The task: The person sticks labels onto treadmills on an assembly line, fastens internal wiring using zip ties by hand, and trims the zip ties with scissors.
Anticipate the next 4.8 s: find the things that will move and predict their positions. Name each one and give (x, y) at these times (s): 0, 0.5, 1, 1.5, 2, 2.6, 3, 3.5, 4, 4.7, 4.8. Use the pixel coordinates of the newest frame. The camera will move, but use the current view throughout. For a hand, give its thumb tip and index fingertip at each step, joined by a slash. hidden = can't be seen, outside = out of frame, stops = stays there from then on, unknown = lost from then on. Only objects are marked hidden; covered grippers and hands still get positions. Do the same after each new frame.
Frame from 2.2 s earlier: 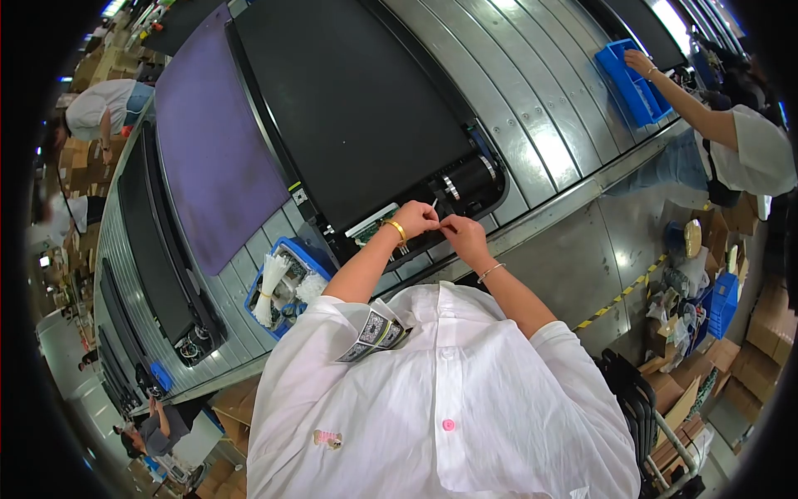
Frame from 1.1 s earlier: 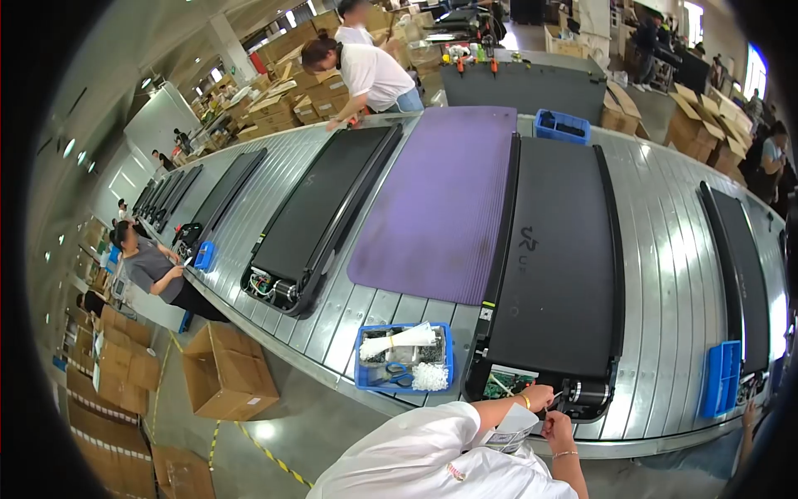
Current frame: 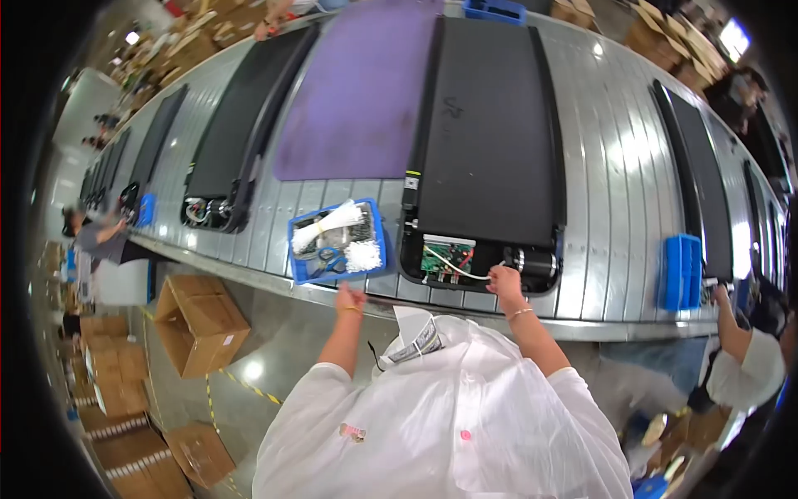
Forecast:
blue plastic parts bin with white zip ties: (337, 242) (328, 243) (425, 236) (618, 261) (607, 260) stops
white zip tie: (496, 267) (551, 282) (603, 296) (647, 309) (657, 316) (554, 303) (502, 302) (447, 304) (466, 323) (459, 295) (458, 294)
left hand: (347, 280)/(352, 286) (315, 270)/(317, 272) (400, 270)/(398, 268) (596, 265)/(593, 262) (589, 278)/(587, 277) (560, 306)/(557, 307) (498, 297)/(497, 298) (446, 301)/(447, 301) (441, 303)/(442, 303) (452, 270)/(459, 265) (452, 270)/(458, 265)
right hand: (493, 270)/(493, 277) (535, 313)/(531, 322) (572, 323)/(570, 327) (647, 316)/(647, 311) (655, 321)/(655, 318) (570, 306)/(564, 306) (507, 315)/(505, 317) (455, 317)/(455, 320) (472, 339)/(470, 346) (460, 312)/(460, 312) (459, 308)/(458, 309)

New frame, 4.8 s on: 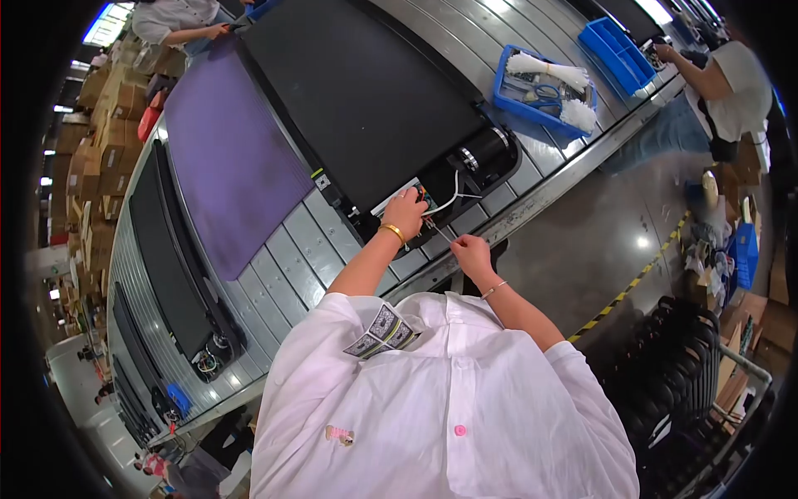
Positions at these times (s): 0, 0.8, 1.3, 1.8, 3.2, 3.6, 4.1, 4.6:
white zip tie: (443, 233) (430, 223) hidden hidden (426, 215) stops
right hand: (454, 245)/(455, 246) (435, 230)/(436, 227) (424, 217)/(428, 211) (426, 215)/(421, 214) (428, 225)/(435, 223) stops

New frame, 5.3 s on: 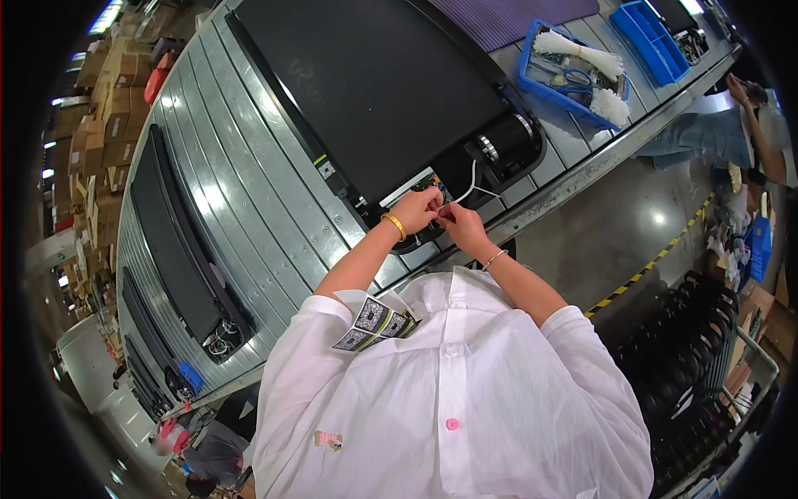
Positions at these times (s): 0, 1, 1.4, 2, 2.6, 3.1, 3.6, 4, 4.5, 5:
left hand: (435, 214)/(435, 206) (425, 218)/(419, 214) (417, 223)/(415, 216) (429, 206)/(433, 211) (435, 218)/(431, 223) (432, 216)/(429, 216) (427, 220)/(422, 217) (432, 218)/(430, 214) stops
right hand: (439, 218)/(443, 216) (442, 213)/(444, 214) (443, 208)/(444, 204) (450, 203)/(452, 198) (447, 206)/(448, 203) (440, 214)/(446, 218) (443, 225)/(446, 227) (438, 220)/(439, 223) (423, 219)/(425, 223) (448, 204)/(449, 202)

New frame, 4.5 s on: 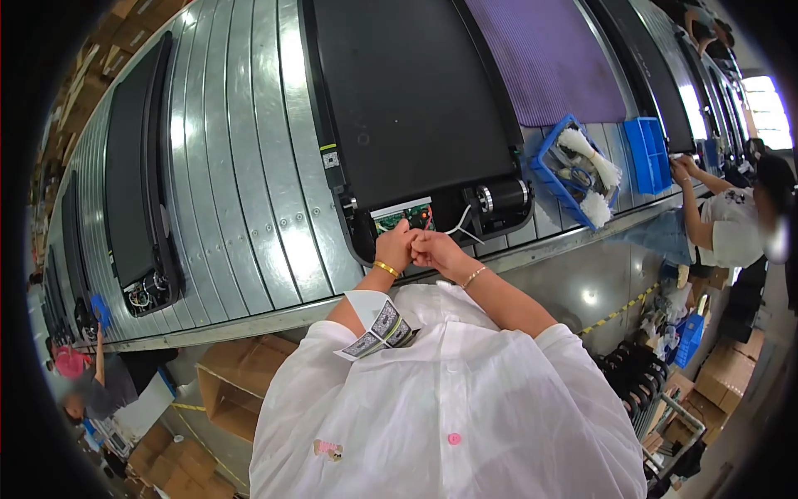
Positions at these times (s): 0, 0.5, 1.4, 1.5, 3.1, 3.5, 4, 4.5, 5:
right hand: (414, 244)/(416, 248) (437, 237)/(438, 236) (429, 242)/(431, 238) (429, 243)/(432, 239) unknown

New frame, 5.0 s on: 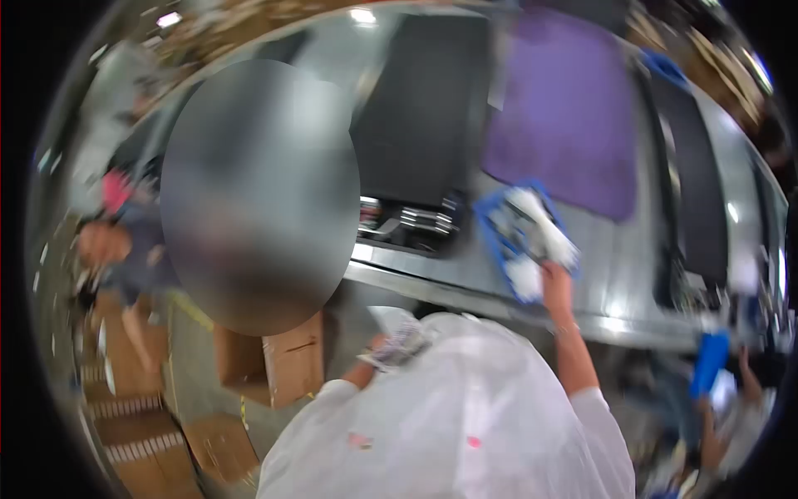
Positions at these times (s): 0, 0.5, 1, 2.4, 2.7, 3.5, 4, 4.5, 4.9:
blue plastic parts bin with white zip ties: (526, 240) (526, 240) (526, 240) (526, 240) (526, 240) (526, 240) (527, 249) (484, 293) (528, 311)
blue-handled scissors: hidden hidden hidden (399, 266) (395, 255) (505, 402) (526, 428) (535, 443) (562, 443)
left hand: (390, 348)/(400, 345) (396, 361)/(396, 358) (336, 291)/(336, 290) (376, 236)/(376, 231) (378, 218)/(377, 217) (531, 258)/(530, 254) (495, 233)/(490, 238) (462, 309)/(460, 311) (516, 331)/(519, 329)
right hand: (546, 270)/(544, 267) (503, 234)/(502, 223) (504, 278)/(523, 253) (386, 271)/(402, 257) (385, 263)/(398, 252) (495, 417)/(502, 415) (524, 436)/(529, 438) (531, 455)/(532, 455) (559, 457)/(556, 457)

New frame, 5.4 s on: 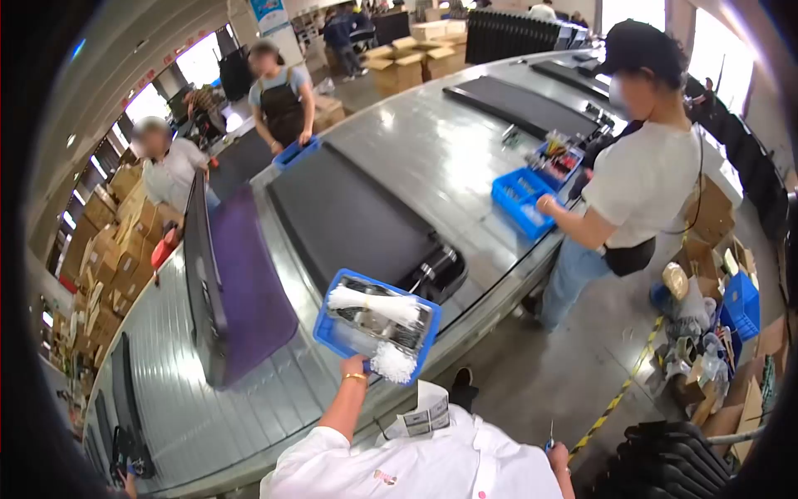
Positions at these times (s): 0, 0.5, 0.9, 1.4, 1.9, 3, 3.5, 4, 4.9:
blue plastic parts bin with white zip ties: (377, 326) (491, 222) (484, 224) stops
blue-handled scissors: (550, 440) (566, 332) (516, 237) (477, 227) (477, 227) (477, 227) (477, 227) (477, 227) hidden
sheet of QR code labels: (424, 412) (424, 412) (424, 412) (424, 412) (500, 316) (451, 396) (384, 379) (374, 393) (374, 393)
QR code label sticker: hidden hidden hidden hidden (495, 233) (417, 382) (314, 308) (300, 270) (322, 268)
left hand: (363, 347)/(364, 345) (468, 230)/(465, 235) (473, 243)/(474, 244) (456, 222)/(456, 221) (496, 235)/(498, 230) (427, 389)/(429, 384) (314, 374)/(321, 369) (295, 276)/(296, 276) (319, 287)/(315, 277)
right hand: (544, 452)/(551, 452) (560, 328)/(573, 323) (519, 234)/(524, 219) (494, 222)/(492, 215) (512, 239)/(506, 231) (432, 382)/(423, 373) (320, 308)/(321, 314) (303, 263)/(298, 265) (325, 261)/(325, 263)

